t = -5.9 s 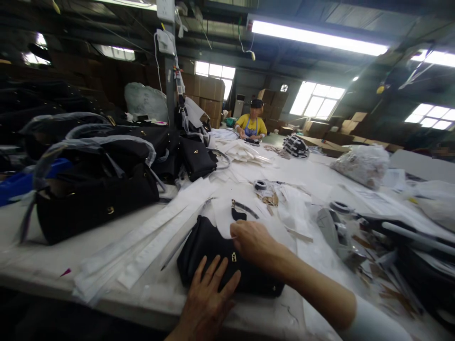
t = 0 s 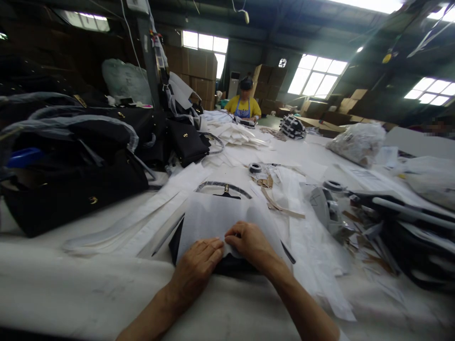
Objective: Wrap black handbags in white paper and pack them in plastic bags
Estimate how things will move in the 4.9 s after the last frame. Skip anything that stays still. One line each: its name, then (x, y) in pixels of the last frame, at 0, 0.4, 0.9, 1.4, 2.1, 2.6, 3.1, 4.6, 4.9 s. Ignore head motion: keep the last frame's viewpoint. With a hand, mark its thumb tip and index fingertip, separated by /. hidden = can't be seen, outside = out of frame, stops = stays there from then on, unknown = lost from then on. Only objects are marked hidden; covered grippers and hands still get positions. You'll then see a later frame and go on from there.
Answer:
white wrapping paper sheet: (222, 224) (221, 225) (223, 225) (224, 230) (223, 230) (224, 231) (223, 235) (226, 242) (226, 243)
left hand: (218, 256)/(225, 251) (217, 261)/(226, 255) (224, 264)/(224, 254) (224, 251)/(228, 252) (216, 253)/(220, 257) (223, 220)/(228, 224) (221, 222)/(227, 223) (221, 212)/(219, 217) (222, 213)/(218, 218)
right hand: (228, 236)/(223, 240) (228, 239)/(224, 239) (227, 241)/(224, 241) (228, 248)/(230, 255) (221, 238)/(216, 236) (221, 242)/(214, 230) unknown

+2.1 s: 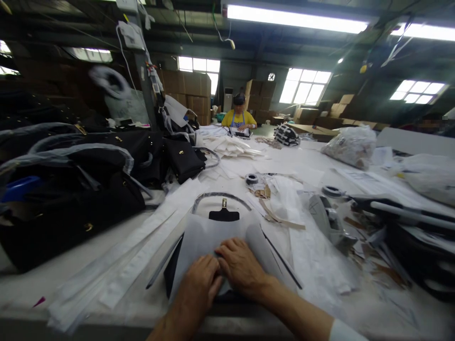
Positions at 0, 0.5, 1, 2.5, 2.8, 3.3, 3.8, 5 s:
white wrapping paper sheet: (222, 248) (223, 249) (222, 254) (226, 261) (226, 262) (227, 263) (222, 270) (219, 264)
left hand: (216, 275)/(219, 279) (222, 237)/(227, 241) (220, 239)/(226, 239) (218, 229)/(217, 234) (220, 229)/(216, 235) (220, 230)/(216, 235) (197, 232)/(205, 223) (215, 279)/(221, 284)

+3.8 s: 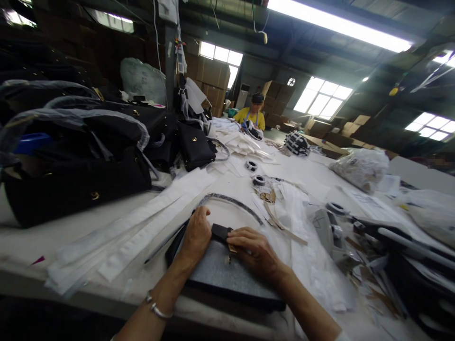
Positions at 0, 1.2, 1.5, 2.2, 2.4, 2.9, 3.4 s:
left hand: (200, 222)/(209, 215) (215, 273)/(221, 280) (216, 278)/(230, 277) (217, 280)/(232, 278) (212, 279)/(232, 277) (209, 285)/(233, 274) (215, 283)/(232, 278)
right hand: (232, 249)/(224, 244) (225, 280)/(227, 263) (225, 281)/(229, 262) (226, 265)/(227, 271) (226, 264)/(226, 268) (227, 268)/(222, 265) (226, 267)/(222, 267)

